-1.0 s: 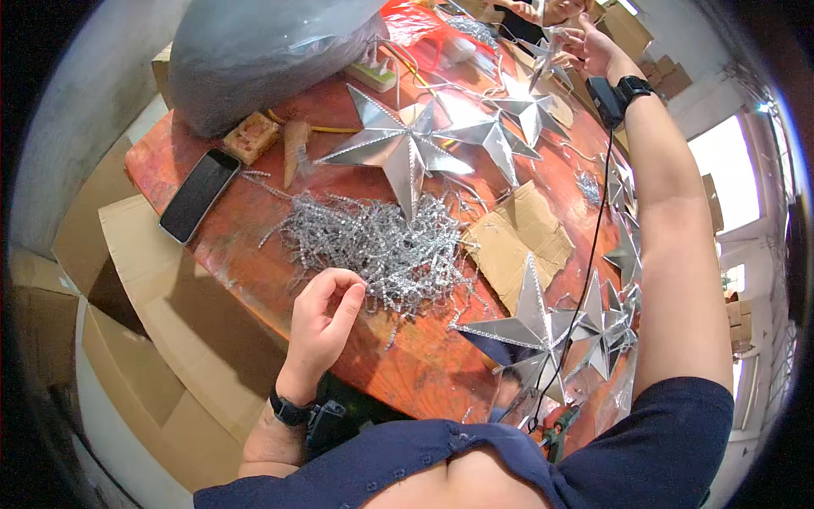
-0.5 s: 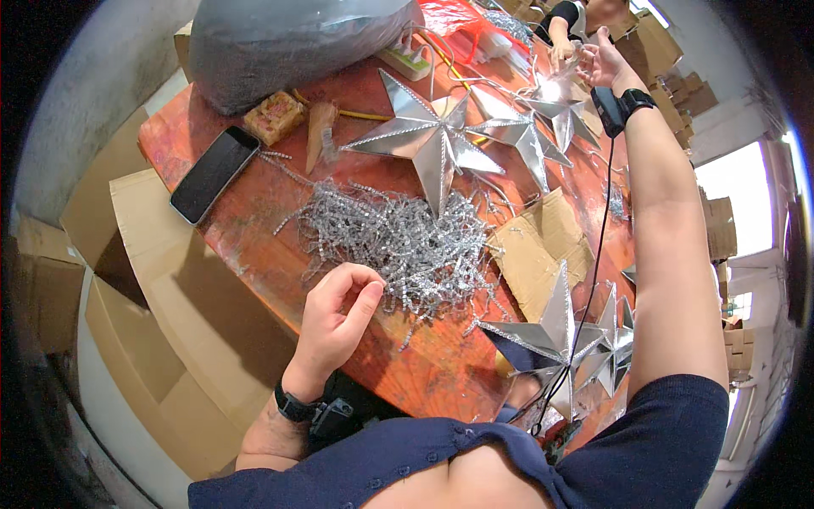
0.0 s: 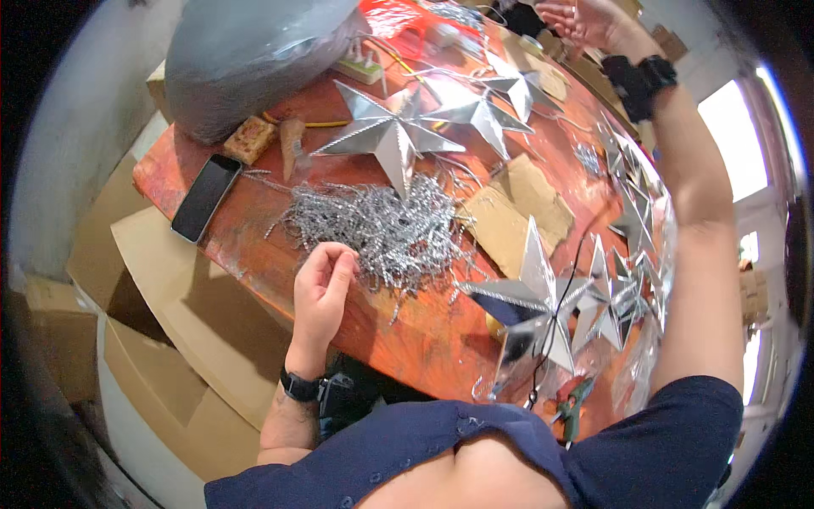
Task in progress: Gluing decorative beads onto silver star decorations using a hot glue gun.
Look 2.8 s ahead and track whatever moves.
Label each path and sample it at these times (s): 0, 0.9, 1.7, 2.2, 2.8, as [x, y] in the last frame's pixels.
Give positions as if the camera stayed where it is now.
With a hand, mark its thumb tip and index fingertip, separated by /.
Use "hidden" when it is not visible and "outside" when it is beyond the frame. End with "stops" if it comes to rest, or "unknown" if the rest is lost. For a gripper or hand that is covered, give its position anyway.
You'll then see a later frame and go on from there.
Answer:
dark green hot glue gun: [572, 403] [574, 400] [574, 381] [559, 386] [552, 390]
left hand: [349, 258]/[354, 259] [368, 260]/[368, 232] [452, 323]/[447, 314] [454, 321]/[450, 312] [456, 327]/[453, 318]
right hand: outside/[545, 3] [561, 418]/[582, 405] [559, 410]/[574, 375] [540, 432]/[562, 390] [556, 446]/[555, 400]

